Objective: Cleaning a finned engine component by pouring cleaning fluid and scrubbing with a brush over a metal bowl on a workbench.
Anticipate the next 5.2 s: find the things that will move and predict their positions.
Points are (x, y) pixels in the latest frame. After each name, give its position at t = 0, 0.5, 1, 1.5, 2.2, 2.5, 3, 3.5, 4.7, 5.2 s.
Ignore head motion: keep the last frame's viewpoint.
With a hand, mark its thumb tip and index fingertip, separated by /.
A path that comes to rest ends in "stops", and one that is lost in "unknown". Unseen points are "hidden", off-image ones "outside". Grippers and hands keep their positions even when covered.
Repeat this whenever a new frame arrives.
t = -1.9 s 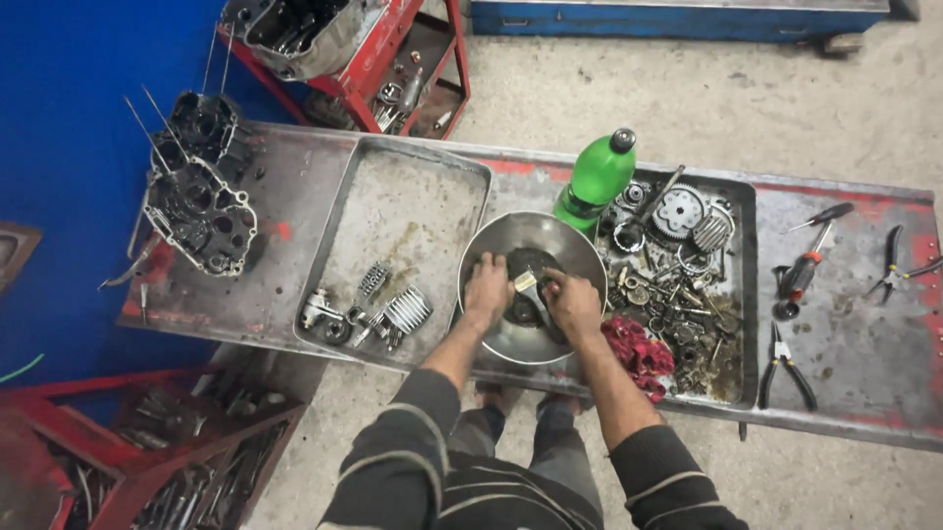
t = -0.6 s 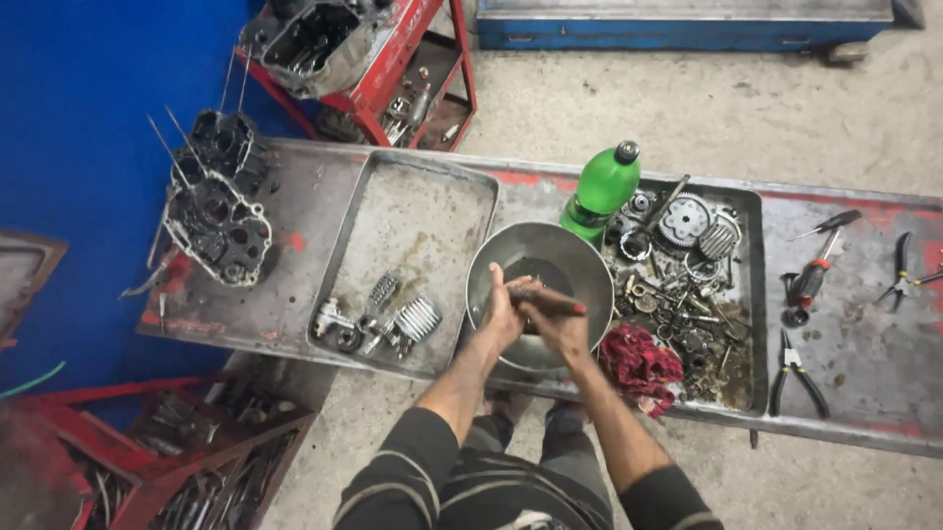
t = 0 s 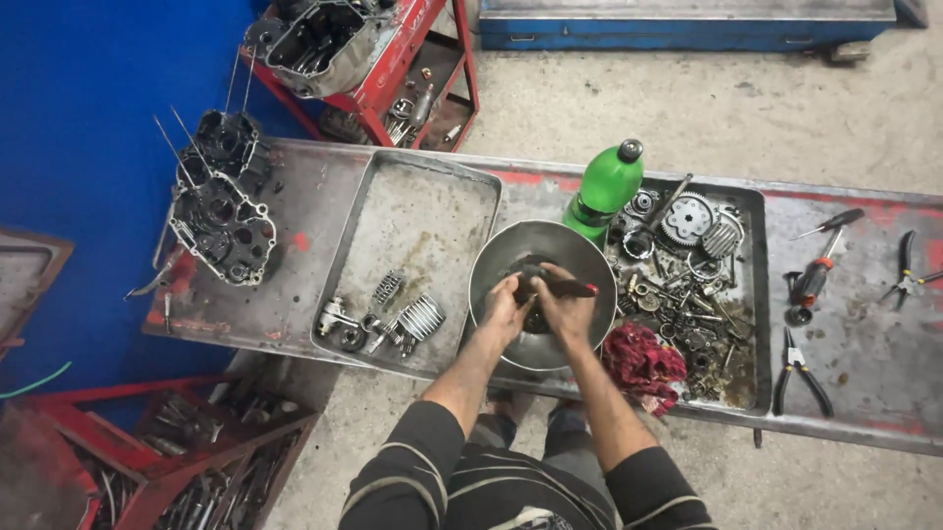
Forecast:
left hand: (515, 276)/(521, 271) (511, 279)/(520, 276) (528, 248)/(535, 268) (519, 264)/(550, 272) (521, 263)/(542, 267) (538, 324)/(528, 295) (536, 324)/(534, 316) (530, 281)/(530, 280) (520, 275)/(524, 276) (526, 262)/(540, 268)
right hand: (533, 279)/(539, 264) (554, 292)/(560, 278) (526, 283)/(535, 275) (533, 298)/(542, 280) (538, 297)/(542, 281) (566, 292)/(570, 272) (552, 294)/(554, 286) (539, 300)/(544, 279) (554, 289)/(558, 272) (536, 285)/(543, 272)

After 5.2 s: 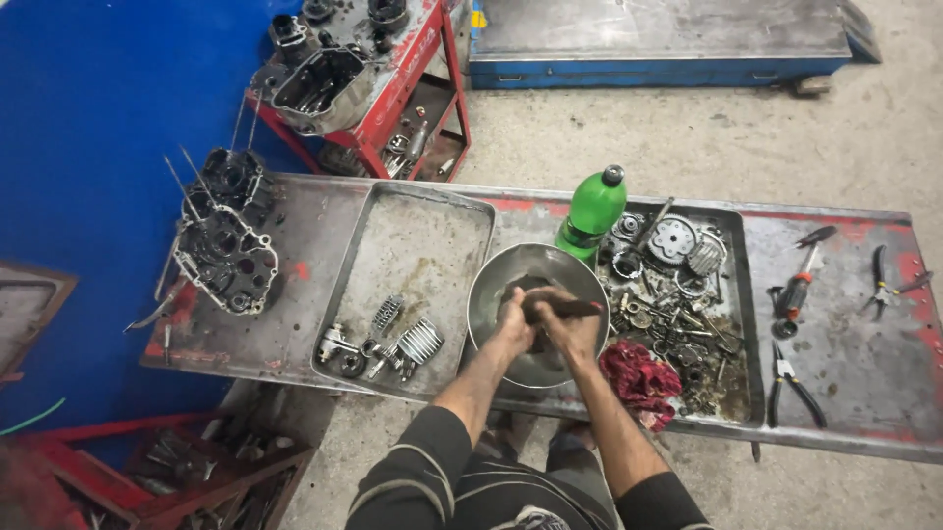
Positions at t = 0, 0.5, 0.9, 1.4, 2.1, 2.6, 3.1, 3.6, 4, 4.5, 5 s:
paintbrush with red-tipped handle: (566, 306) (554, 308) (567, 315) (556, 322) (564, 327) (577, 307) (572, 301) (578, 304) (590, 305) stops
small metal gear: (521, 314) (525, 313) (528, 312) hidden hidden (533, 307) (527, 301) (529, 305) (527, 303) stops
left hand: (521, 283)/(535, 289) (511, 286)/(531, 290) (526, 298)/(533, 300) (524, 289)/(542, 294) (523, 294)/(541, 291) (520, 289)/(531, 292) (530, 308)/(530, 294) (527, 313)/(529, 295) (535, 305)/(534, 293) (541, 304)/(540, 283) (533, 293)/(534, 279)
right hand: (531, 301)/(538, 289) (518, 308)/(525, 296) (558, 312)/(558, 300) (528, 320)/(534, 302) (532, 314)/(541, 304) (549, 299)/(559, 289) (545, 298)/(551, 284) (548, 302)/(556, 290) (558, 299)/(566, 289) stops

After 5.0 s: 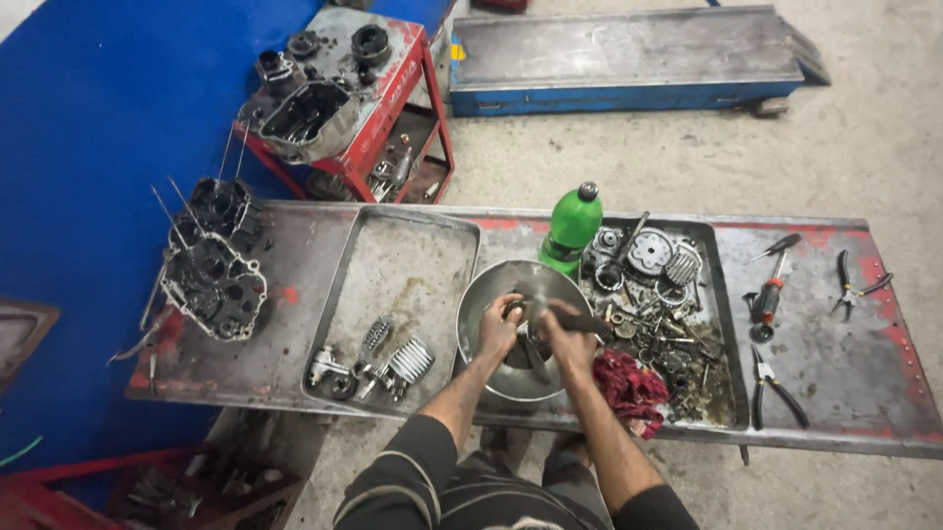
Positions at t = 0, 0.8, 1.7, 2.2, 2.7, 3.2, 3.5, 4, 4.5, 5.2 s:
green plastic bottle: (572, 227) (572, 227) (592, 220) (645, 253) (680, 268) (686, 275) (686, 275) (686, 280) (698, 283) (693, 277)
paintbrush with red-tipped handle: (575, 321) (574, 301) (569, 330) stops
small metal gear: (516, 311) hidden (512, 349) (511, 312) (521, 311) (517, 316) (513, 319) (515, 313) (507, 319) (510, 321)
left hand: (517, 306)/(517, 293) (514, 345)/(516, 350) (517, 350)/(512, 337) (517, 310)/(510, 295) (524, 313)/(521, 296) (521, 306)/(517, 299) (519, 308)/(516, 301) (502, 305)/(520, 293) (516, 299)/(516, 297) (507, 305)/(531, 300)
right hand: (541, 305)/(554, 299) (561, 291)/(562, 274) (578, 240)/(605, 220) (587, 272)/(624, 252) (622, 292)/(660, 281) (630, 284)/(677, 279) (630, 295)/(677, 286) (636, 300)/(683, 293) (639, 296)/(684, 290) (635, 288)/(681, 284)

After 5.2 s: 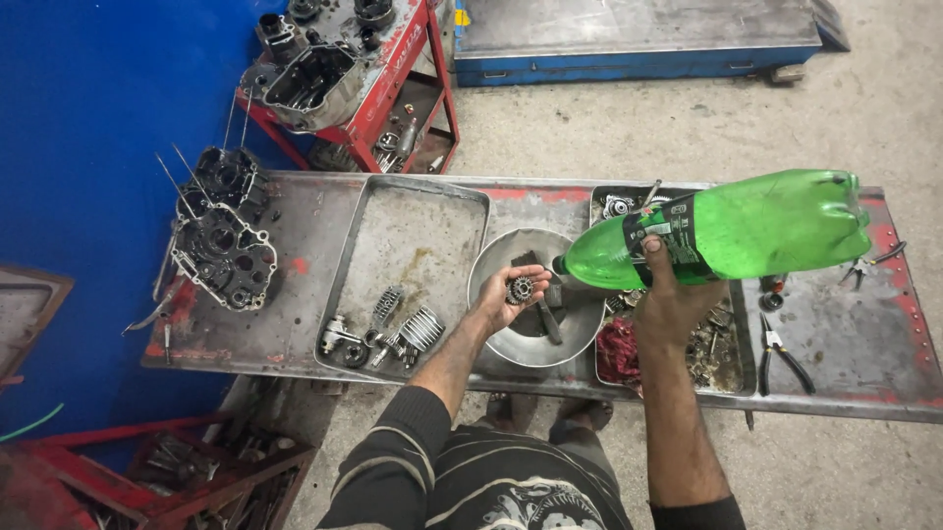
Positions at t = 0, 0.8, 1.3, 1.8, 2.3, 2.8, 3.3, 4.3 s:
green plastic bottle: (712, 236) (717, 241) (719, 244) (656, 231) (567, 195) (586, 191) stops
small metal gear: (520, 289) (515, 284) (514, 296) (517, 273) (525, 264) (547, 225) (506, 286) (439, 337)
left hand: (517, 272)/(541, 268) (515, 268)/(534, 263) (529, 280)/(534, 286) (527, 281)/(525, 266) (531, 273)/(534, 257) (554, 234)/(558, 208) (513, 291)/(509, 275) (623, 267)/(621, 265)
right hand: (651, 248)/(698, 244) (660, 248)/(706, 246) (662, 245)/(708, 246) (676, 216)/(652, 227) (589, 188)/(560, 192) (613, 204)/(579, 225) (611, 285)/(599, 287) (644, 289)/(641, 292)

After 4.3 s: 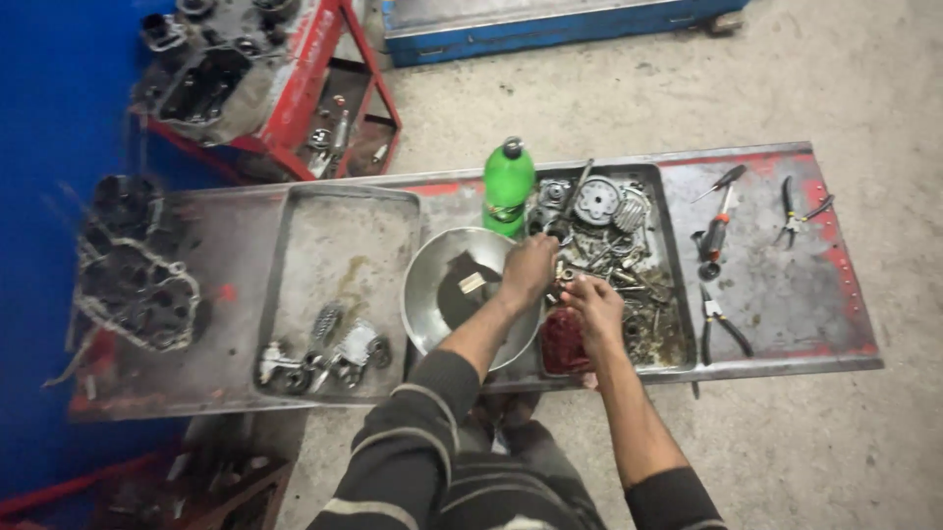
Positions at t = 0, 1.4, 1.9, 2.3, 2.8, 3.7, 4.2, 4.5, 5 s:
paintbrush with red-tipped handle: hidden (485, 276) (470, 283) (464, 272) (469, 275) (473, 287) (463, 291) (463, 293) (476, 301)
long metal shaft: (573, 196) (457, 285) (460, 288) (445, 294) (438, 298) (455, 286) (448, 254) (439, 256) (436, 248)
left hand: (555, 255)/(553, 254) (464, 298)/(465, 302) (459, 310)/(455, 292) (450, 316)/(446, 299) (447, 314)/(443, 303) (464, 301)/(467, 303) (453, 264)/(468, 269) (446, 259)/(461, 265) (445, 254)/(452, 258)
right hand: (578, 276)/(576, 278) (485, 276)/(492, 266) (485, 290)/(487, 279) (477, 285)/(479, 274) (478, 285)/(479, 270) (491, 293)/(486, 275) (458, 298)/(458, 276) (462, 301)/(463, 285) (491, 299)/(483, 287)

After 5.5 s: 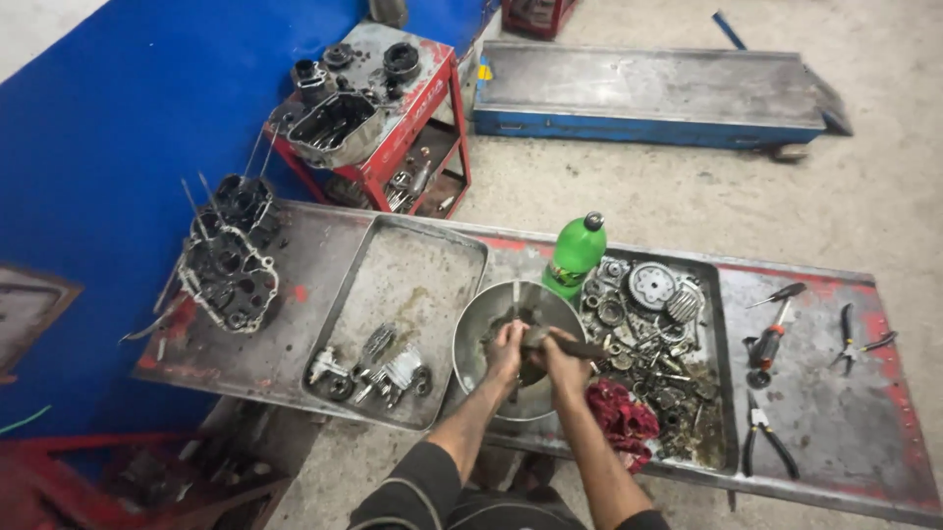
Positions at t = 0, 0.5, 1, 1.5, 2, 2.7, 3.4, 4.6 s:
paintbrush with red-tipped handle: (572, 347) (568, 354) (543, 351) (570, 363) (555, 369) (571, 366) (581, 369) (556, 345)
long metal shaft: (516, 318) (517, 314) (493, 310) (516, 306) (505, 298) (497, 294) (500, 294) (522, 297)
left hand: (521, 320)/(526, 328) (519, 326)/(527, 333) (497, 314)/(506, 327) (514, 307)/(524, 322) (506, 303)/(524, 312) (508, 293)/(519, 317) (508, 295)/(519, 319) (518, 303)/(526, 314)
right hand: (540, 336)/(549, 328) (527, 347)/(540, 340) (534, 360)/(538, 349) (540, 349)/(550, 339) (534, 373)/(538, 356) (537, 350)/(546, 344) (544, 354)/(546, 358) (515, 355)/(515, 332)

